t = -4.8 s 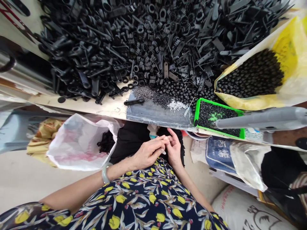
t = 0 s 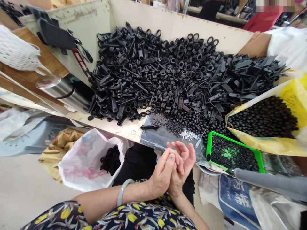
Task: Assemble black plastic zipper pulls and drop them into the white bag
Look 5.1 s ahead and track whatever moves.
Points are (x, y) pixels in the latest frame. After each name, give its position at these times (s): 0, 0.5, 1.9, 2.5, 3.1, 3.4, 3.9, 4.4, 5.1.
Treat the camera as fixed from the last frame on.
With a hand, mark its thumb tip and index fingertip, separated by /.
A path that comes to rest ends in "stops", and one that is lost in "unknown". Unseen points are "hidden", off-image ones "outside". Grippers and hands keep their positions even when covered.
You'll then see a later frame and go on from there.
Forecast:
black plastic pull with ring end: (150, 127) (150, 127) (152, 127) (153, 130) (161, 135) (162, 135) (158, 134) (156, 139) (158, 140)
left hand: (174, 154)/(178, 165) (182, 158)/(183, 152) (148, 133)/(150, 127) (152, 128)/(154, 128) (160, 133)/(161, 134) (162, 133)/(162, 134) (163, 132)/(163, 133) (166, 136)/(164, 140) (168, 137)/(166, 142)
right hand: (173, 157)/(190, 144) (178, 153)/(193, 142) (174, 140)/(172, 139) (168, 132)/(168, 133) (169, 135)/(169, 134) (168, 133)/(168, 134) (169, 134)/(169, 135) (169, 137)/(168, 138) (168, 140)/(166, 140)

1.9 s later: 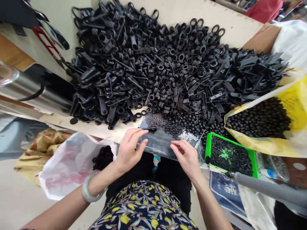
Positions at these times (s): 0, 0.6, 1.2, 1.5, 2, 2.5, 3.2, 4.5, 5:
black plastic pull with ring end: (149, 130) (149, 130) (158, 136) (160, 136) (157, 136) (153, 143) (156, 144) (160, 152) (163, 149)
left hand: (145, 140)/(148, 133) (149, 132)/(151, 131) (158, 137)/(158, 138) (160, 136)/(159, 137) (161, 137)/(162, 137) (166, 144)/(163, 147) (168, 145)/(165, 149) (165, 149)/(164, 139) (168, 147)/(171, 146)
right hand: (173, 145)/(171, 143) (166, 135)/(167, 136) (168, 138)/(167, 138) (166, 137)/(166, 137) (167, 137)/(167, 138) (169, 143)/(167, 144) (168, 146)/(166, 147) (171, 150)/(170, 146) (168, 150)/(165, 146)

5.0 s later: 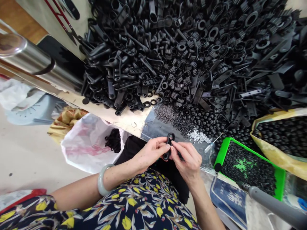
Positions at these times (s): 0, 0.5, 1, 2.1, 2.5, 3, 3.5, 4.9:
left hand: (175, 145)/(177, 144) (174, 146)/(176, 143) (173, 146)/(175, 143) (173, 144)/(172, 143) (172, 144)/(171, 143) (172, 146)/(172, 143) (171, 145)/(172, 143) (170, 146)/(170, 141)
right hand: (174, 148)/(171, 143) (173, 149)/(171, 142) (174, 148)/(171, 142) (173, 147)/(170, 142) (173, 146)/(170, 143) (173, 145)/(170, 143) (172, 146)/(169, 143) (171, 141)/(172, 144)

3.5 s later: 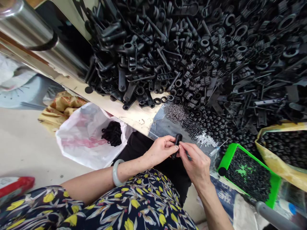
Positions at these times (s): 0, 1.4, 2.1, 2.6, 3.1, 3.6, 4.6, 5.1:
left hand: (183, 148)/(181, 145) (181, 148)/(179, 142) (180, 145)/(177, 144) (182, 147)/(175, 145) (182, 146)/(177, 144) stops
right hand: (181, 148)/(179, 144) (180, 143)/(179, 145) (179, 145)/(178, 143) (181, 153)/(174, 147) (181, 144)/(178, 143) (179, 143)/(179, 145) (187, 151)/(182, 144) (185, 151)/(179, 142)

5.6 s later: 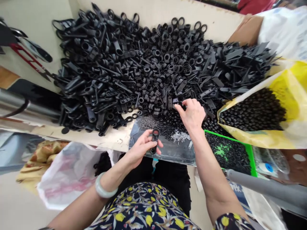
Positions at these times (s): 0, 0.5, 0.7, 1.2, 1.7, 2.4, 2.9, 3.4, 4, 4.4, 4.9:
black plastic pull with ring end: (154, 141) (149, 145) (147, 145) (143, 147) (145, 150) (151, 151) (153, 153) (150, 158) (149, 157) (154, 148) (156, 146)
flat black plastic cover strip: hidden (183, 108) (192, 112) (156, 149) (156, 154) (154, 160) (151, 158) (147, 161) (147, 161) (148, 151) (153, 149)
left hand: (158, 142)/(157, 134) (154, 144)/(153, 136) (154, 144)/(151, 137) (154, 149)/(149, 140) (150, 147)/(151, 139) (156, 147)/(156, 140) (156, 159)/(151, 134) (152, 167)/(149, 137) (152, 166)/(151, 136) (154, 153)/(155, 144) (157, 153)/(159, 146)
right hand: (177, 105)/(182, 105) (183, 110)/(184, 108) (186, 109)/(188, 110) (160, 150)/(164, 149) (161, 159)/(161, 150) (154, 158)/(155, 151) (154, 159)/(154, 149) (149, 164)/(146, 155) (148, 164)/(146, 156) (155, 150)/(154, 146) (154, 150)/(151, 142)

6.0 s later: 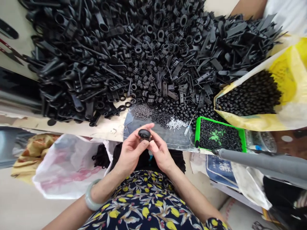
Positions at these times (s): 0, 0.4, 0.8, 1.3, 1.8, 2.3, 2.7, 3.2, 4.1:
black plastic pull with ring end: (145, 135) (148, 133) (152, 133) stops
flat black plastic cover strip: (146, 137) (150, 133) (154, 133) stops
left hand: (147, 138)/(149, 133) (136, 133)/(136, 120) (167, 110)/(165, 111) (158, 134)/(161, 129) (161, 134)/(164, 132) (160, 133)/(164, 131) (160, 135)/(165, 132) (160, 135)/(164, 133) (179, 146)/(182, 145)
right hand: (148, 143)/(143, 130) (155, 134)/(154, 132) (168, 135)/(167, 129) (175, 129)/(175, 131) (176, 131)/(175, 133) (176, 134)/(175, 135) (176, 135)/(175, 132) (181, 130)/(178, 127) (204, 141)/(198, 139)

